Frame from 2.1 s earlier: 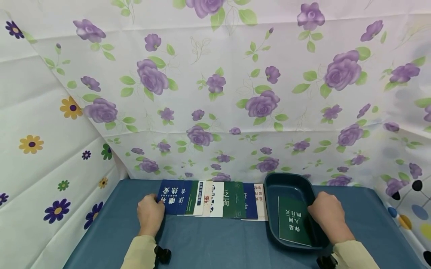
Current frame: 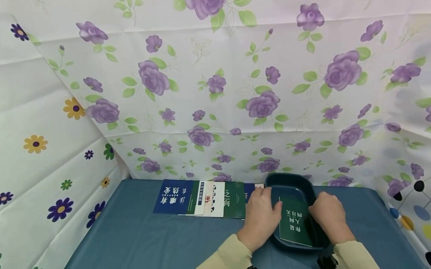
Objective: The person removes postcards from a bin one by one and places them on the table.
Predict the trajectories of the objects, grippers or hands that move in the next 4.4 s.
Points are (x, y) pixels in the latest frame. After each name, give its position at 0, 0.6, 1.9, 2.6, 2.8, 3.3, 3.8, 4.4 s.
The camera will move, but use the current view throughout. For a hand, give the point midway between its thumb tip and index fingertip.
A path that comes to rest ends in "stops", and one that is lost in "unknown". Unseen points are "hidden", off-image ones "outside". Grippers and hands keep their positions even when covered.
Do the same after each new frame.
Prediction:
dark green postcard with white Chinese text: (295, 221) (295, 221) (295, 217) (297, 214) (298, 215) (297, 214) (284, 204) (267, 192)
left hand: (272, 192) (294, 214) (287, 219) (286, 213) (287, 216) (286, 217) unknown

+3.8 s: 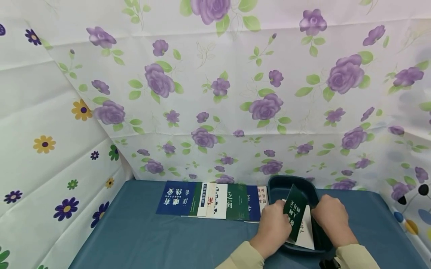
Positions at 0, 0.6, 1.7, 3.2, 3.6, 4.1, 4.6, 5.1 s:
dark green postcard with white Chinese text: (287, 207) (270, 194) (216, 179) (160, 190) (161, 194) (162, 195) stops

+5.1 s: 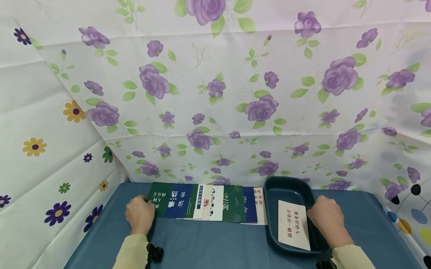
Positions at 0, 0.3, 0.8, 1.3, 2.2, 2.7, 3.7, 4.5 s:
left hand: (148, 197) (161, 186) (196, 177) (241, 186) (286, 210) (291, 224) (286, 220) (286, 213)

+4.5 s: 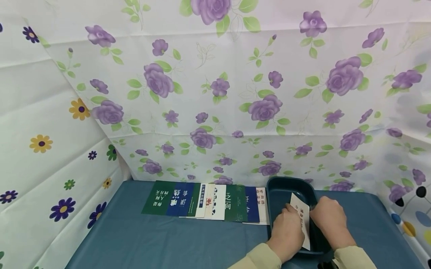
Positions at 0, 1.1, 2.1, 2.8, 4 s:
white postcard with red Chinese text: (300, 220) (279, 200) (217, 182) (174, 181) (147, 194)
left hand: (288, 213) (266, 192) (205, 177) (163, 178) (136, 190)

